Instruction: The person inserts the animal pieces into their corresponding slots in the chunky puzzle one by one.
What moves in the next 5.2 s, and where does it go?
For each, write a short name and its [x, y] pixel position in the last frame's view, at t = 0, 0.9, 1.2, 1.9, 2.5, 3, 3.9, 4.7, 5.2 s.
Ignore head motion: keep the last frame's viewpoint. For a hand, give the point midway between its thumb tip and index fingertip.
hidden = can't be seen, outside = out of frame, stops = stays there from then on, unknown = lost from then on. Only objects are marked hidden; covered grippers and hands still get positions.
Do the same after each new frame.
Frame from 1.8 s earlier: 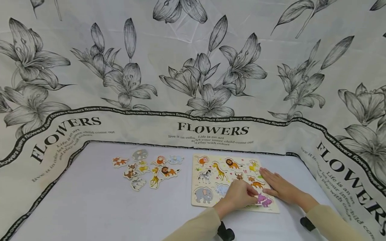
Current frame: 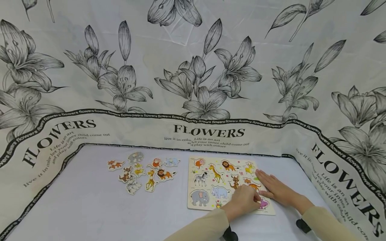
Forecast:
left hand: [265, 201] [267, 201] [267, 201] [259, 196] [247, 188] [234, 179] [209, 167] [184, 162] [170, 158]

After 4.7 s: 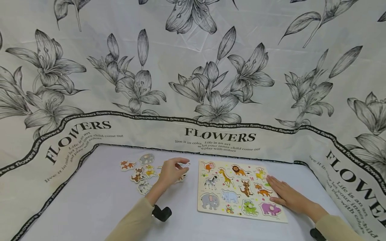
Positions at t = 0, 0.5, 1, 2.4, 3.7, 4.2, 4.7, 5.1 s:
left hand: [195, 164] [181, 160] [167, 158] [141, 156] [134, 161] [135, 164] stops

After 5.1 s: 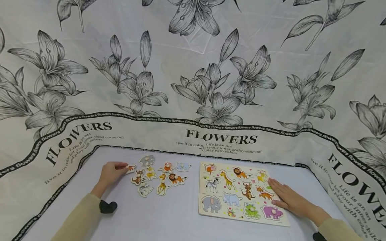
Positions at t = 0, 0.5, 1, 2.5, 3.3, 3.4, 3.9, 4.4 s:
orange tiger puzzle piece: [129, 168] [132, 169] [138, 170] [170, 171] [190, 175] [192, 176] [203, 179] [214, 182]
left hand: [134, 167] [137, 168] [143, 168] [177, 170] [194, 173] [197, 174] [207, 177] [219, 180]

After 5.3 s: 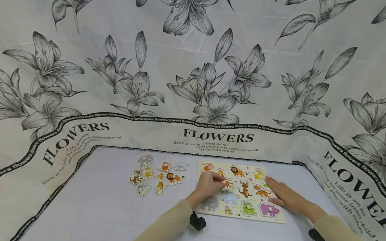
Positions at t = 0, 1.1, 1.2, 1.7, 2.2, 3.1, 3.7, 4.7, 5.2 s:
orange tiger puzzle piece: [226, 183] [242, 185] [243, 185] [251, 189] [258, 190] [263, 194] [265, 194] [265, 194] [262, 192]
left hand: [231, 181] [246, 182] [247, 183] [255, 186] [261, 187] [266, 190] [269, 189] [267, 189] [255, 180]

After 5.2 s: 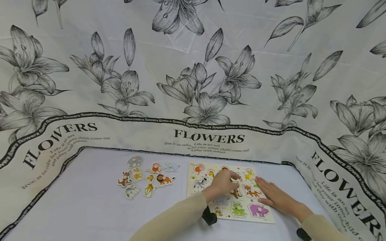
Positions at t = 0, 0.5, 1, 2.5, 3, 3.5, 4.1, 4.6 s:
left hand: [246, 181] [233, 175] [216, 168] [173, 160] [158, 160] [146, 165] [145, 170] [145, 172]

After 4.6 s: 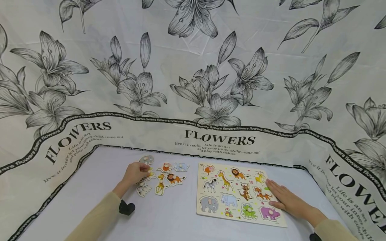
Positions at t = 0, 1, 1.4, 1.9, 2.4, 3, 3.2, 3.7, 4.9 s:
small yellow animal puzzle piece: [150, 173] [152, 172] [153, 171] [156, 168] [167, 170] [182, 170] [188, 171] [202, 172] [230, 175]
left hand: [156, 171] [160, 170] [160, 170] [161, 168] [173, 168] [188, 170] [193, 170] [207, 171] [235, 174]

